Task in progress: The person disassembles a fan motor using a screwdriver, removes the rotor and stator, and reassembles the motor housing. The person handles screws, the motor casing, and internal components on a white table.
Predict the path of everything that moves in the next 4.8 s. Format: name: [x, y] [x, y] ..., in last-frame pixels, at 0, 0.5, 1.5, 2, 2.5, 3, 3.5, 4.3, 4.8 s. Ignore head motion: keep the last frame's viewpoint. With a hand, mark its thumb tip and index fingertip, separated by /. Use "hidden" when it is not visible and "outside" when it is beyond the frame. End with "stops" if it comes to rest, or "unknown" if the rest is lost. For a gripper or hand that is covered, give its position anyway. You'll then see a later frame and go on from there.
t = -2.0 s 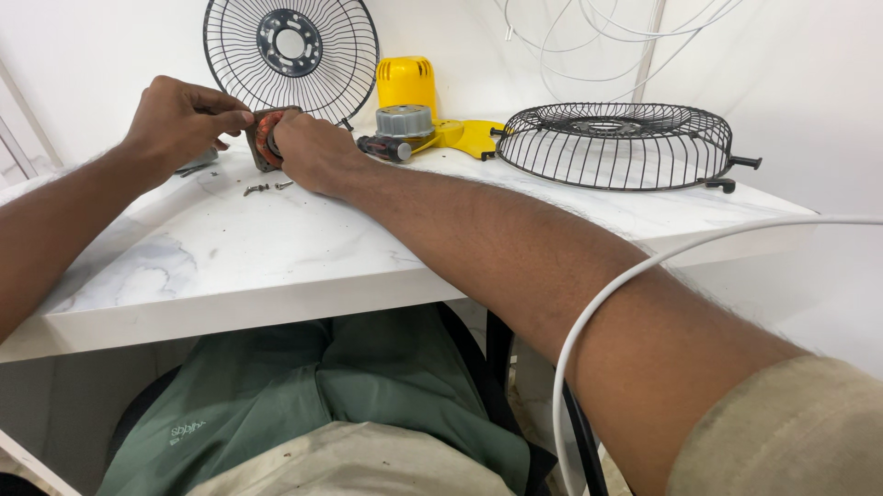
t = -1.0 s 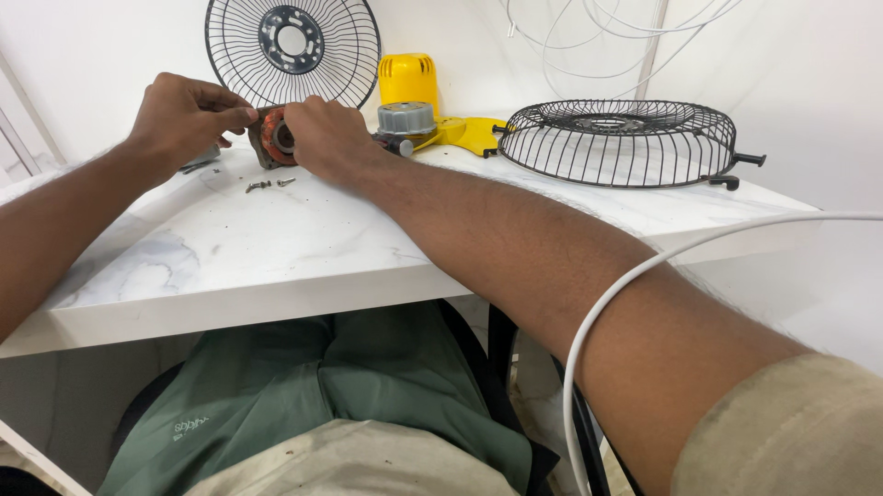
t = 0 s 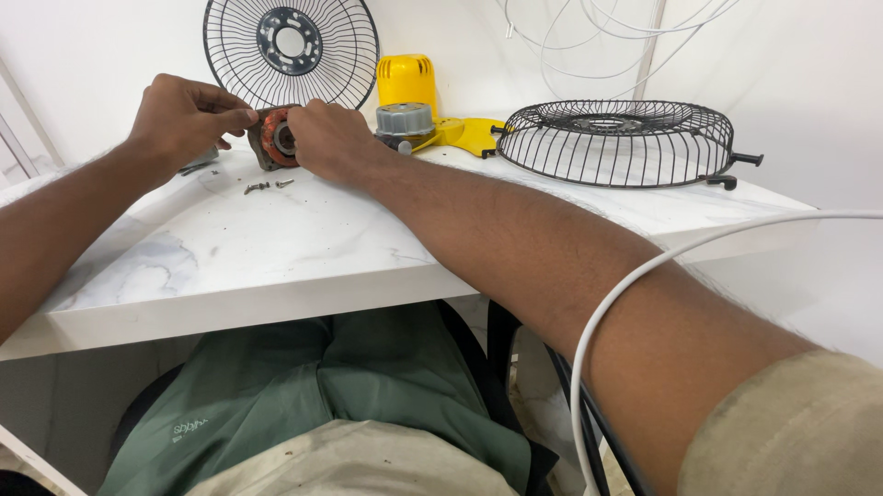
grey metal motor end cover: [201, 157] [201, 157] [209, 150] [198, 106] [223, 92] [250, 104] [249, 95] [254, 80] [199, 71]
small metal retaining ring: hidden hidden hidden hidden hidden [272, 100] [281, 80] [291, 73] [302, 76]
left hand: [248, 119]/[244, 117] [250, 117]/[244, 116] [218, 160]/[166, 146] [214, 139]/[149, 77] [229, 115]/[193, 54] [263, 137]/[234, 69] [268, 131]/[224, 43] [241, 110]/[260, 50] [238, 117]/[173, 40]
right hand: [301, 147]/[306, 134] [292, 136]/[309, 148] [298, 92]/[319, 103] [296, 91]/[314, 102] [264, 69]/[281, 77] [284, 97]/[288, 91] [282, 66]/[292, 60] [302, 95]/[303, 81] [285, 83]/[291, 73]

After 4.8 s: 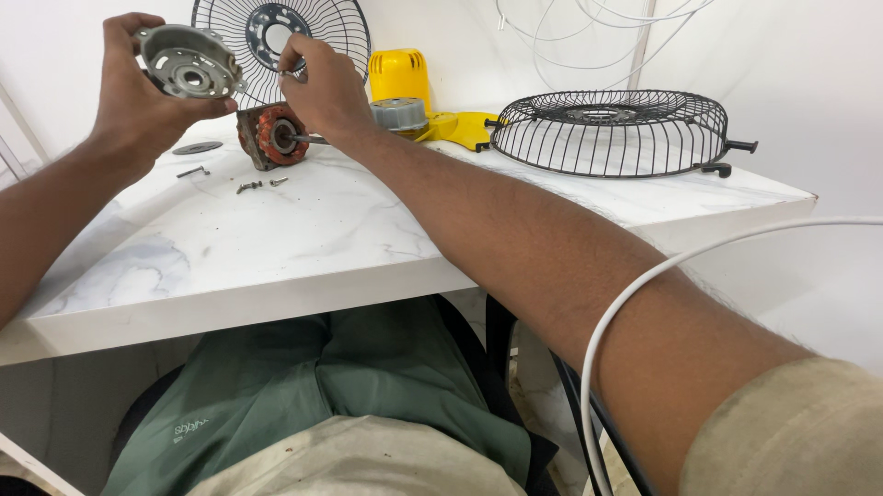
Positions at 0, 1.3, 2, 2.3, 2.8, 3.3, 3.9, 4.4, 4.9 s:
grey metal motor end cover: [189, 65] [195, 76] [193, 78] [205, 78] [248, 71] [253, 74] [250, 72] [244, 75] [237, 78]
small metal retaining ring: [295, 69] [255, 72] [251, 48] [214, 85] [252, 71] stops
left hand: [230, 111]/[162, 32] [167, 44]/[196, 55] [155, 51]/[184, 65] [170, 47]/[202, 64] [229, 64]/[257, 79] [241, 71]/[270, 85] [222, 77]/[256, 74] [221, 63]/[249, 63] [229, 69]/[238, 65]
right hand: [278, 77]/[283, 66] [254, 49]/[261, 51] [244, 33]/[237, 26] [218, 64]/[216, 44] [252, 68]/[268, 68] [261, 68]/[267, 52] [251, 70]/[254, 31] [240, 74]/[272, 51] [244, 80]/[261, 59]

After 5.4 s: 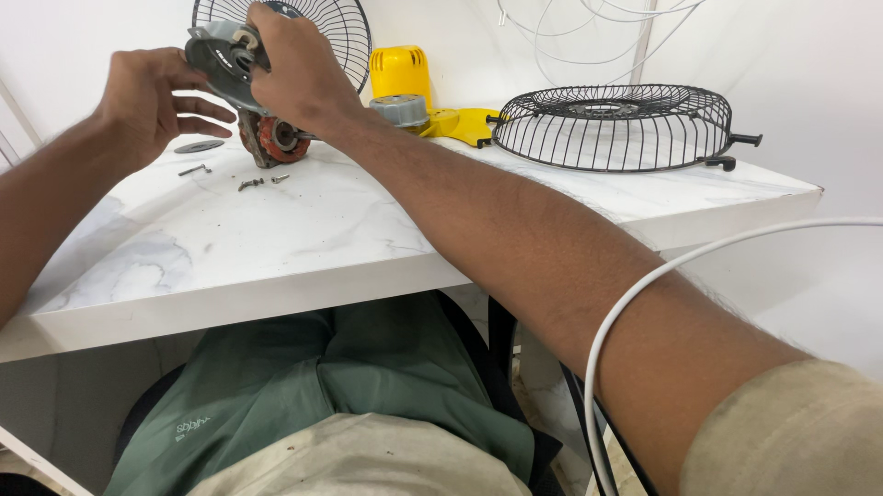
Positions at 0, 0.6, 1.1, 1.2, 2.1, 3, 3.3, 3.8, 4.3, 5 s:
grey metal motor end cover: [229, 66] [233, 64] [216, 89] [225, 100] [254, 139] [171, 118] [185, 139] [185, 117] [205, 96] [245, 104]
red and black handled screwdriver: hidden hidden hidden hidden [374, 136] hidden hidden [350, 122] [304, 82] [288, 91]
left hand: [190, 71]/[215, 80] [204, 36]/[227, 70] [192, 59]/[199, 79] [191, 70]/[196, 94] [223, 114]/[220, 117] [137, 99]/[129, 106] [152, 116]/[148, 120] [149, 104]/[138, 108] [171, 84]/[161, 91] [218, 94]/[217, 94]
right hand: [258, 65]/[253, 40] [266, 70]/[238, 18] [232, 83]/[257, 86] [223, 65]/[245, 74] [320, 76]/[337, 74] [366, 126]/[357, 109] [366, 130]/[356, 113] [364, 134]/[359, 122] [267, 88]/[308, 110] [256, 98]/[287, 105]

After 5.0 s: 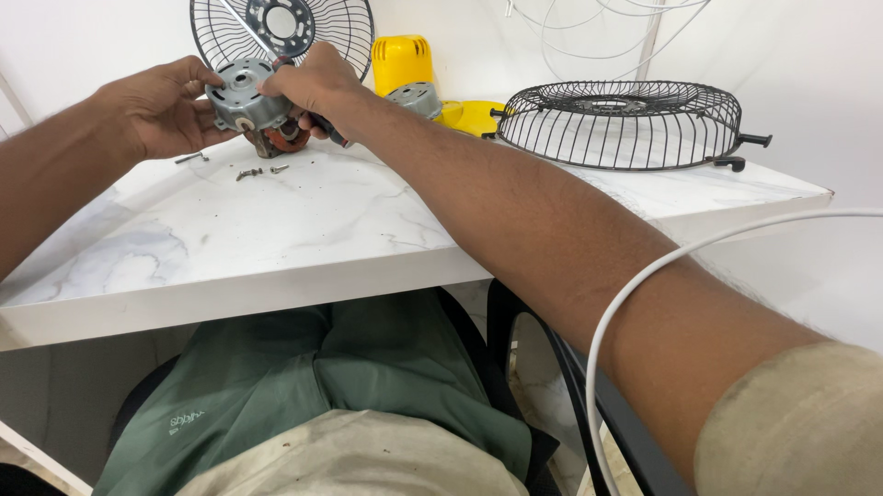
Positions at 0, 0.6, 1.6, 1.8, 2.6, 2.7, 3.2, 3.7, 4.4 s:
grey metal motor end cover: [248, 95] [251, 102] [265, 104] [268, 104] [271, 104] [272, 101] [277, 101] [285, 98] [274, 98]
red and black handled screwdriver: [292, 83] [294, 88] [308, 104] [314, 109] [331, 110] [332, 109] [337, 110] [325, 21] [337, 95]
left hand: [222, 84]/[221, 85] [227, 90]/[220, 91] [245, 91]/[250, 98] [252, 93]/[254, 100] [270, 108]/[242, 54] [290, 139]/[263, 53] [300, 143]/[282, 64] [309, 140]/[280, 65] [302, 145]/[268, 76]
right hand: [260, 89]/[291, 97] [262, 97]/[296, 102] [283, 104]/[302, 126] [281, 101]/[306, 123] [288, 95]/[323, 118] [287, 94]/[323, 115] [293, 96]/[328, 115] [303, 18]/[321, 29] [311, 92]/[331, 106]

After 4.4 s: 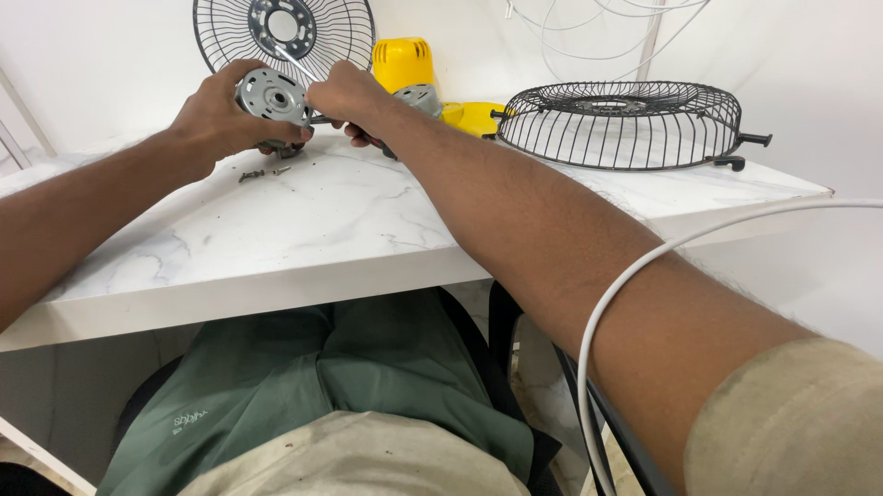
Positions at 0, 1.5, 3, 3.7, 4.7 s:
red and black handled screwdriver: [335, 96] [285, 44] [305, 10] [324, 36] [314, 63]
left hand: [301, 146]/[267, 79] [296, 144]/[256, 93] [296, 139]/[243, 87] [294, 146]/[249, 88] [295, 146]/[251, 89]
right hand: [309, 94]/[330, 108] [257, 65]/[279, 54] [288, 13]/outside [299, 34]/[335, 32] [277, 60]/[315, 54]

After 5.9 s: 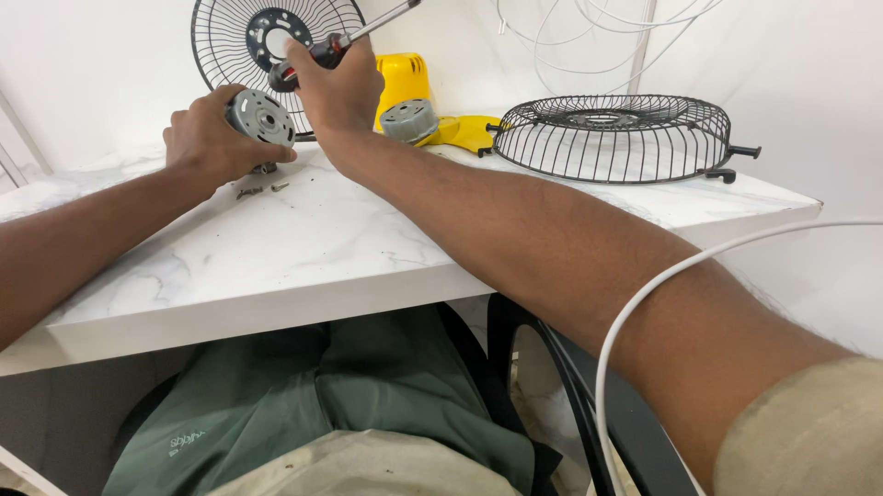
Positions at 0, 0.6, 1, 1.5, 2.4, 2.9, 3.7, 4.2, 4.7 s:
grey metal motor end cover: [261, 118] [260, 120] [244, 123] [240, 129] [253, 141] [252, 138] [234, 102] [244, 94] [253, 94]
red and black handled screwdriver: [328, 52] [316, 61] [336, 66] [331, 70] [330, 67] [325, 67] [329, 124] [326, 131] [320, 122]
left hand: [291, 163]/[252, 109] [288, 165]/[250, 114] [277, 160]/[223, 105] [265, 170]/[222, 107] [258, 158]/[237, 104] [257, 156]/[228, 98] [221, 92]/[223, 75] [224, 83]/[225, 88] [234, 86]/[238, 77]
right hand: [285, 45]/[318, 58] [275, 73]/[307, 84] [299, 70]/[330, 75] [296, 77]/[327, 82] [293, 77]/[324, 82] [290, 80]/[319, 82] [280, 70]/[298, 103] [289, 95]/[288, 104] [278, 61]/[293, 88]

